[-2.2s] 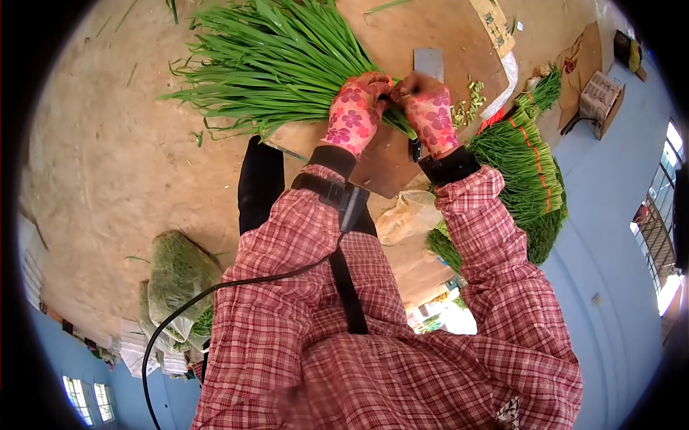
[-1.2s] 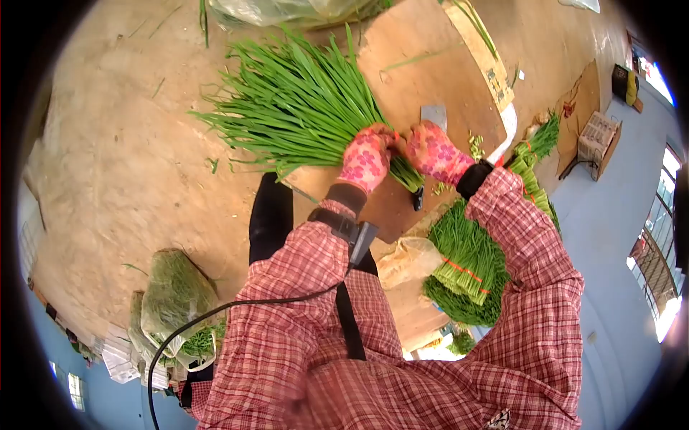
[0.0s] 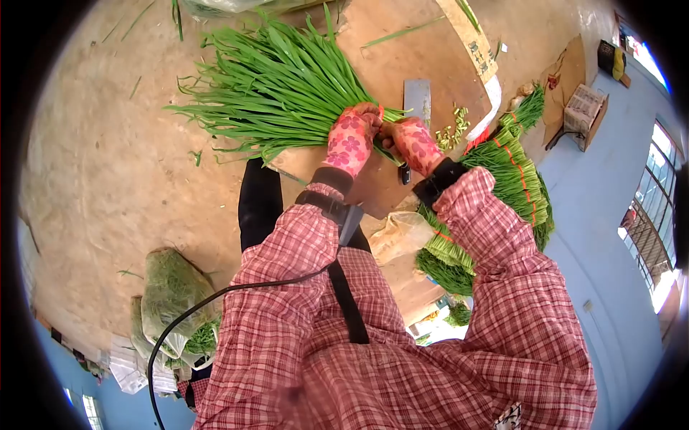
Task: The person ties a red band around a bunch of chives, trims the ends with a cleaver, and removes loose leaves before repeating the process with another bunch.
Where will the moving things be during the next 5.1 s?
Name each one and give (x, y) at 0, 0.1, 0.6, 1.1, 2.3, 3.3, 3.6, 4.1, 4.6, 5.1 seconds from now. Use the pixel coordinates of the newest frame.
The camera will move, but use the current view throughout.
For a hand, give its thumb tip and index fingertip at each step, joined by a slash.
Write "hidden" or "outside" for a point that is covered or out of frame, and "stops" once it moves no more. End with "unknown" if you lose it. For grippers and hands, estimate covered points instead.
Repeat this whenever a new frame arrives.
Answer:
bunch of green chives: (289, 95) (289, 92) (291, 93) (292, 93) (290, 95) (289, 92) (298, 93) (302, 92) (310, 96) (318, 102)
red band: (380, 112) (380, 111) (381, 112) (378, 120) (379, 123) (373, 131) (380, 124) stops
left hand: (374, 120)/(379, 116) (374, 119)/(378, 114) (375, 116)/(379, 112) (369, 124)/(373, 115) (359, 135)/(375, 119) (362, 132)/(373, 109) (367, 135)/(376, 110) (371, 118)/(371, 109) (375, 126)/(372, 111) (373, 124)/(370, 110)
right hand: (379, 124)/(379, 131) (387, 129)/(396, 120) (388, 122)/(389, 118) (391, 128)/(388, 122) (397, 129)/(394, 123) (378, 127)/(383, 126) (404, 111)/(408, 116) (393, 147)/(392, 143) (386, 142)/(387, 140) (436, 190)/(439, 190)

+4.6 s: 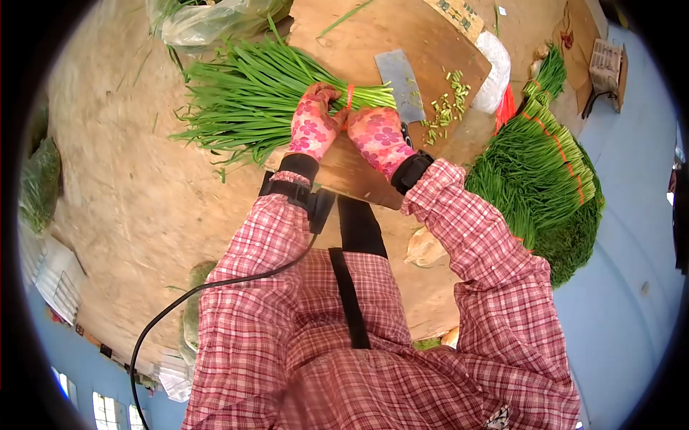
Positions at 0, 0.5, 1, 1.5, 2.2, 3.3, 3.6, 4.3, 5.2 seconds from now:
bunch of green chives: (269, 99) (277, 102) (291, 93) (291, 98) hidden outside outside outside outside
red band: (349, 103) (347, 108) (354, 105) (383, 111) (613, 226) outside outside hidden outside
left hand: (344, 110)/(337, 96) (343, 109)/(335, 96) (351, 138)/(355, 89) (348, 135)/(366, 85) unknown
right hand: (360, 124)/(362, 123) (433, 167)/(437, 166) (410, 97)/(408, 96) (452, 126)/(447, 128) (598, 277)/(621, 44) unknown

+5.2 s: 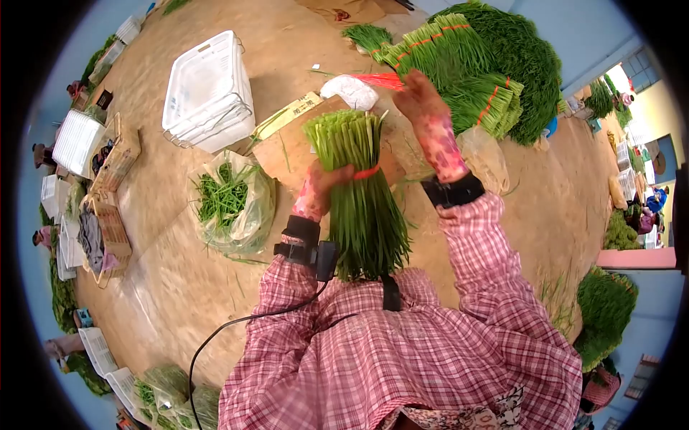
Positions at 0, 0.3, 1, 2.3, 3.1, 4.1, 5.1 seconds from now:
bunch of green chives: (361, 193) (371, 203) (366, 165) (354, 150) (347, 142) (471, 138) (484, 140)
red band: (366, 173) (380, 175) hidden (388, 175) (377, 215) (480, 218) (490, 217)
left hand: (349, 170)/(355, 152) (367, 169)/(374, 159) (382, 161)/(365, 141) (357, 208)/(372, 170) (352, 177)/(366, 169) (473, 181)/(474, 175) (485, 182)/(484, 175)
right hand: (379, 103)/(400, 75) (372, 125)/(395, 92) (391, 129)/(391, 107) (402, 184)/(380, 177) (389, 199)/(420, 164) (504, 157)/(505, 151) (518, 151)/(517, 149)

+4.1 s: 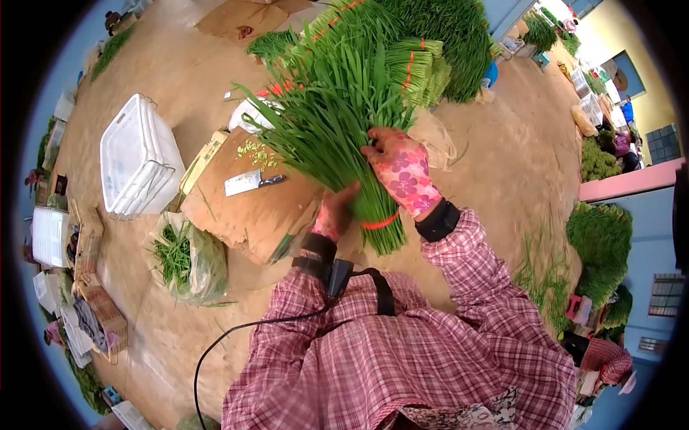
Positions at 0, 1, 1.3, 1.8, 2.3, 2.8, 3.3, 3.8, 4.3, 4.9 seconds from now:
bunch of green chives: (339, 134) (357, 129) (354, 131) (353, 133) (365, 128) (378, 123) (397, 135) (385, 144) (333, 189) (323, 222)
red band: (379, 224) (394, 217) (393, 221) (390, 214) (397, 214) (407, 217) (400, 230) (374, 236) (280, 261) (248, 274)
left hand: (354, 185)/(359, 175) (371, 180)/(374, 169) (369, 183)/(371, 173) (362, 179)/(367, 172) (372, 172)/(377, 164) (391, 177)/(391, 167) (391, 192)/(389, 178) (372, 200)/(372, 186) (298, 231)/(303, 209) (278, 257)/(288, 237)
right hand: (374, 145)/(375, 137) (394, 130)/(396, 126) (402, 125)/(400, 122) (434, 166)/(426, 159) (419, 150)/(414, 137) (418, 125)/(420, 118) (497, 67)/(487, 60) (466, 60)/(453, 62) (408, 112)/(397, 110) (397, 116)/(389, 91)

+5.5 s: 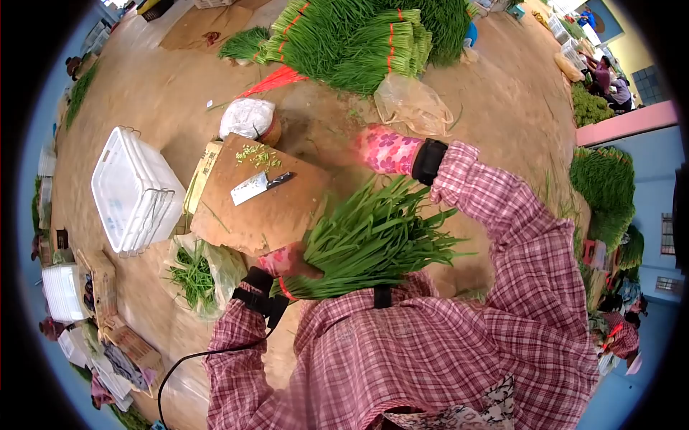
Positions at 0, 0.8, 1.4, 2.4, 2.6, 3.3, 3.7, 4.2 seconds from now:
bunch of green chives: (361, 245) (329, 222) (340, 233) (335, 216) (329, 222) (300, 197) (295, 194) (286, 154)
red band: (285, 289) (284, 296) (283, 301) (277, 288) (280, 294) (277, 288) (280, 279) (333, 214)
left hand: (320, 278)/(315, 262) (293, 265)/(296, 245) (301, 273)/(305, 257) (293, 259)/(295, 234) (295, 264)/(298, 238) (265, 247)/(270, 226) (266, 237)/(271, 222) (277, 188)/(300, 177)
right hand: (363, 156)/(348, 156) (426, 205)/(415, 200) (399, 163)/(384, 146) (379, 151)/(357, 145) (365, 149)/(354, 138) (397, 146)/(381, 137) (403, 126)/(401, 117) (314, 181)/(323, 161)

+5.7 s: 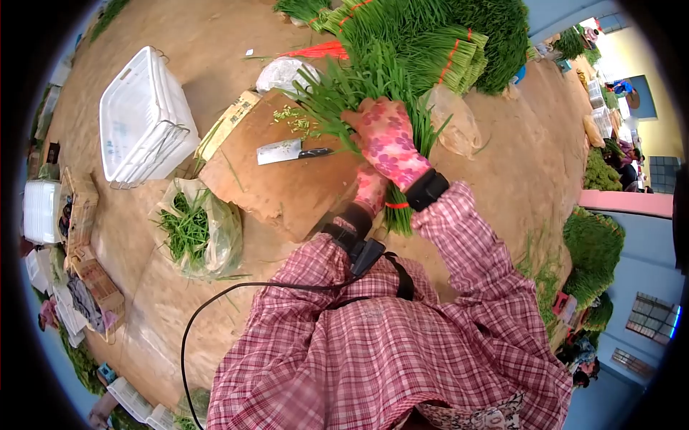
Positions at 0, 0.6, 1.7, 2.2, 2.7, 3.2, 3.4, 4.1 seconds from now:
bunch of green chives: (377, 113) (380, 139) (370, 129) (340, 123) (369, 150) (340, 159) (336, 160) (331, 158)
red band: (397, 205) (397, 209) (399, 180) (356, 181) (341, 185) (316, 191) stops
left hand: (385, 163)/(387, 155) (407, 163)/(402, 162) (379, 146)/(383, 143) (344, 150)/(342, 145) (349, 188)/(329, 162) (318, 205)/(307, 176) (317, 208)/(301, 177) (311, 204)/(302, 177)
right hand: (359, 129)/(353, 121) (405, 196)/(409, 174) (397, 202)/(417, 158) (355, 201)/(375, 158) (350, 197)/(354, 180) (328, 188)/(327, 184) (320, 190)/(320, 188) (316, 202)/(321, 200)

